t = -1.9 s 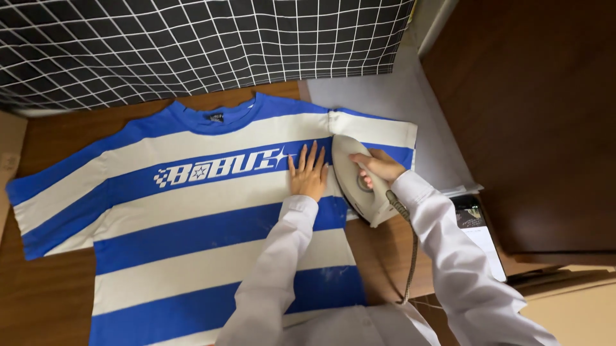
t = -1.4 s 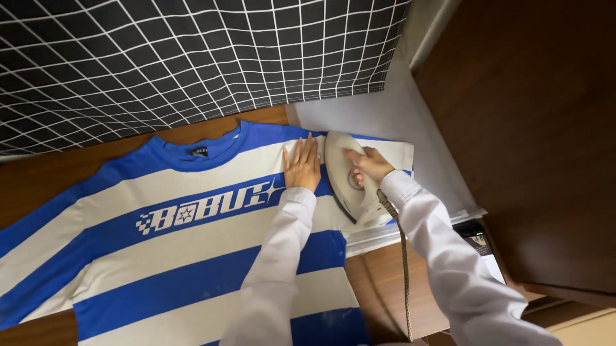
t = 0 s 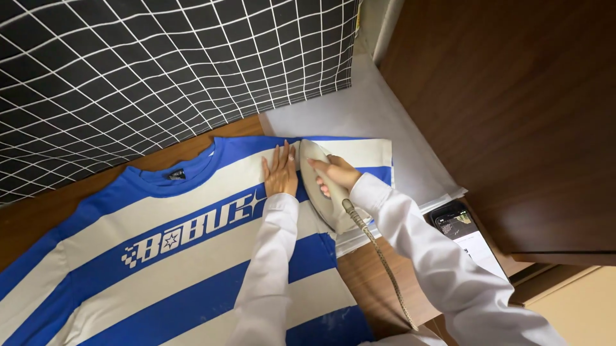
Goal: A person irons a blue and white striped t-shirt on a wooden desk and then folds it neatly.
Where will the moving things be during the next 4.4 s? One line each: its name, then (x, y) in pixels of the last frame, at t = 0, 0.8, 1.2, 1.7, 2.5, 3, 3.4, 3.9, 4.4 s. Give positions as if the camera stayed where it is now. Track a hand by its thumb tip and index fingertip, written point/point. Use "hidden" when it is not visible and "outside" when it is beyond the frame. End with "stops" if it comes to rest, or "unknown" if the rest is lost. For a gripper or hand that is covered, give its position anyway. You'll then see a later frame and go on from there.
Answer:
white corded iron: (326, 186) (380, 177) (395, 175) (337, 200) (390, 189) (334, 179) (384, 176) (415, 242) outside
left hand: (292, 158)/(293, 145) (301, 161)/(296, 144) (301, 161)/(296, 144) (296, 159)/(293, 144) (297, 161)/(293, 145) (295, 160)/(294, 145) (298, 162)/(296, 145) (298, 182)/(297, 173) (317, 341)/(325, 345)
right hand: (309, 161)/(313, 168) (368, 154)/(373, 159) (374, 158)/(377, 161) (317, 188)/(322, 188) (372, 176)/(376, 176) (320, 161)/(322, 164) (373, 155)/(377, 156) (401, 214)/(407, 218) (326, 334)/(330, 330)

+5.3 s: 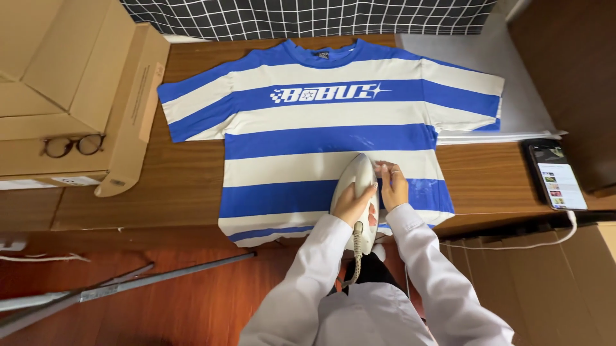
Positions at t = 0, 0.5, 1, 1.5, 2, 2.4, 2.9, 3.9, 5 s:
white corded iron: (356, 200) (291, 202) (242, 205) (337, 165) (309, 148) (255, 156) (327, 121) (248, 115) (300, 74)
left hand: (381, 187)/(373, 195) (297, 185)/(294, 191) (237, 187)/(240, 199) (353, 144)/(345, 154) (324, 126)/(308, 137) (252, 136)/(255, 150) (339, 100)/(334, 111) (246, 93)/(245, 111) (311, 46)/(307, 70)
right hand: (386, 165)/(378, 168) (368, 176)/(368, 161) (368, 178)/(368, 162) (364, 152)/(362, 139) (363, 135)/(359, 123) (363, 135)/(358, 123) (353, 115)/(347, 101) (349, 108)/(344, 98) (321, 82)/(315, 72)

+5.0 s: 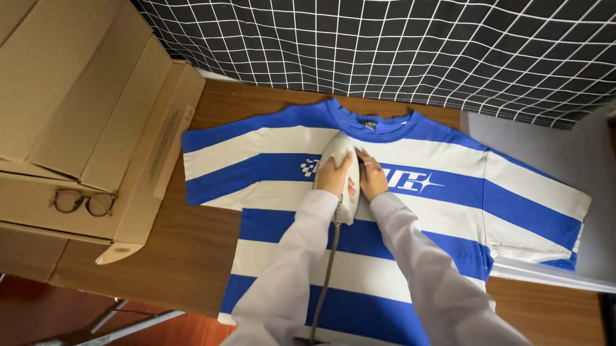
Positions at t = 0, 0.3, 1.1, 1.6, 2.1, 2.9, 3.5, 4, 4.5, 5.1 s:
white corded iron: (340, 176) (333, 153) (298, 147) (263, 161) (261, 163) (281, 204) (265, 259) (273, 294) (296, 291) outside
left hand: (359, 153)/(348, 167) (358, 127)/(341, 142) (310, 119)/(301, 133) (271, 134)/(265, 148) (284, 142)/(278, 152) (291, 182)/(287, 191) (269, 238)/(269, 242) (289, 269)/(282, 266) (303, 269)/(299, 269) (220, 332)/(216, 326)
right hand: (362, 163)/(357, 151) (359, 154)/(353, 140) (347, 148)/(343, 132) (347, 148)/(343, 132) (325, 154)/(321, 143) (339, 183)/(338, 168) (341, 183)/(340, 168) (345, 206)/(342, 189) (343, 246)/(333, 231) (343, 248)/(333, 232)

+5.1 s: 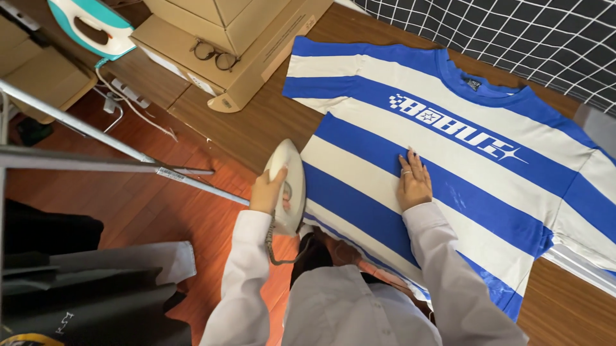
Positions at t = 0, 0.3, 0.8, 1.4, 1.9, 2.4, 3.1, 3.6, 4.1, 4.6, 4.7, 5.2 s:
white corded iron: (285, 186) (267, 180) (310, 105) (331, 62) (317, 60) (318, 51) (331, 50) (319, 51) (296, 46) (323, 71) (322, 72) (288, 64)
left hand: (293, 167)/(282, 173) (293, 159)/(279, 165) (324, 85)/(317, 95) (348, 42)/(343, 57) (330, 40)/(326, 54) (338, 31)/(333, 46) (349, 26)/(341, 43) (334, 29)/(327, 44) (312, 23)/(305, 37) (341, 52)/(333, 68) (337, 52)/(330, 69) (300, 41)/(294, 57)
right hand: (403, 172)/(399, 157) (402, 168)/(400, 155) (393, 129)/(394, 115) (364, 97)/(365, 88) stops

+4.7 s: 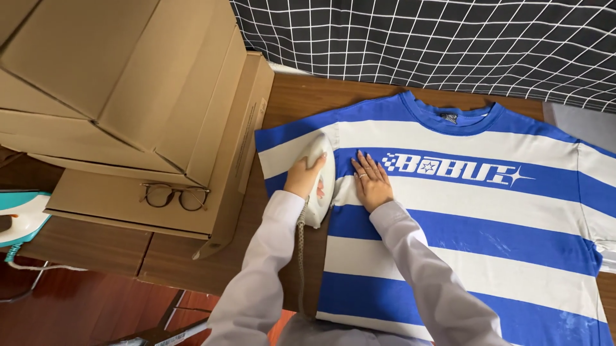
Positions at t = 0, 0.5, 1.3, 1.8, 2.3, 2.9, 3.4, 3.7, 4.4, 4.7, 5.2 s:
white corded iron: (317, 179) (275, 186) (326, 163) (324, 142) (297, 148) (296, 198) (275, 222) (272, 238) (266, 263) stops
left hand: (329, 156)/(321, 168) (284, 161)/(275, 169) (337, 138)/(329, 151) (333, 118)/(323, 127) (311, 131)/(304, 141) (308, 221)/(300, 214) (275, 246)/(259, 247) (272, 260)/(250, 263) (275, 282)/(255, 279) (312, 279)/(299, 277) (316, 297)/(307, 294)
right hand: (355, 174)/(352, 160) (355, 175)/(352, 160) (355, 176)/(351, 160) (356, 174)/(352, 159) (356, 174)/(353, 159) (367, 194)/(364, 178) (440, 247)/(446, 246) (498, 277)/(509, 290) outside outside outside

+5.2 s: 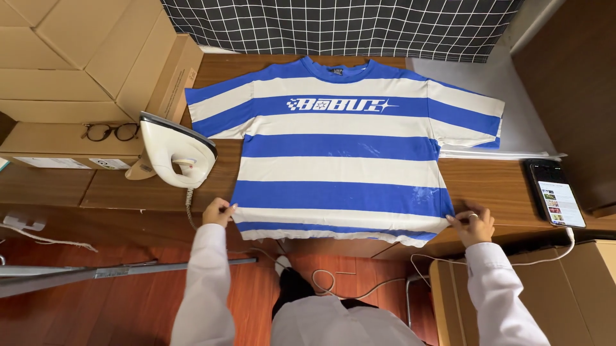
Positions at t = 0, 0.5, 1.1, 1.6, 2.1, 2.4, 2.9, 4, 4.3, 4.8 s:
blue and white striped t-shirt: (340, 148) (340, 146) (338, 136) (334, 130) stops
left hand: (236, 207)/(229, 207) (228, 160)/(229, 159) (245, 131)/(237, 126) (328, 141)/(324, 125) (265, 142)/(260, 128) (266, 145)/(262, 133) (274, 163)/(264, 146) (301, 185)/(291, 168) (267, 188)/(255, 171) (288, 182)/(268, 166)
right hand: (449, 217)/(459, 218) (461, 167)/(470, 171) (430, 140)/(441, 133) (343, 152)/(346, 132) (411, 152)/(415, 136) (411, 154)/(417, 135) (412, 178)/(415, 158) (406, 197)/(416, 179) (426, 198)/(438, 184) (418, 202)/(427, 182)

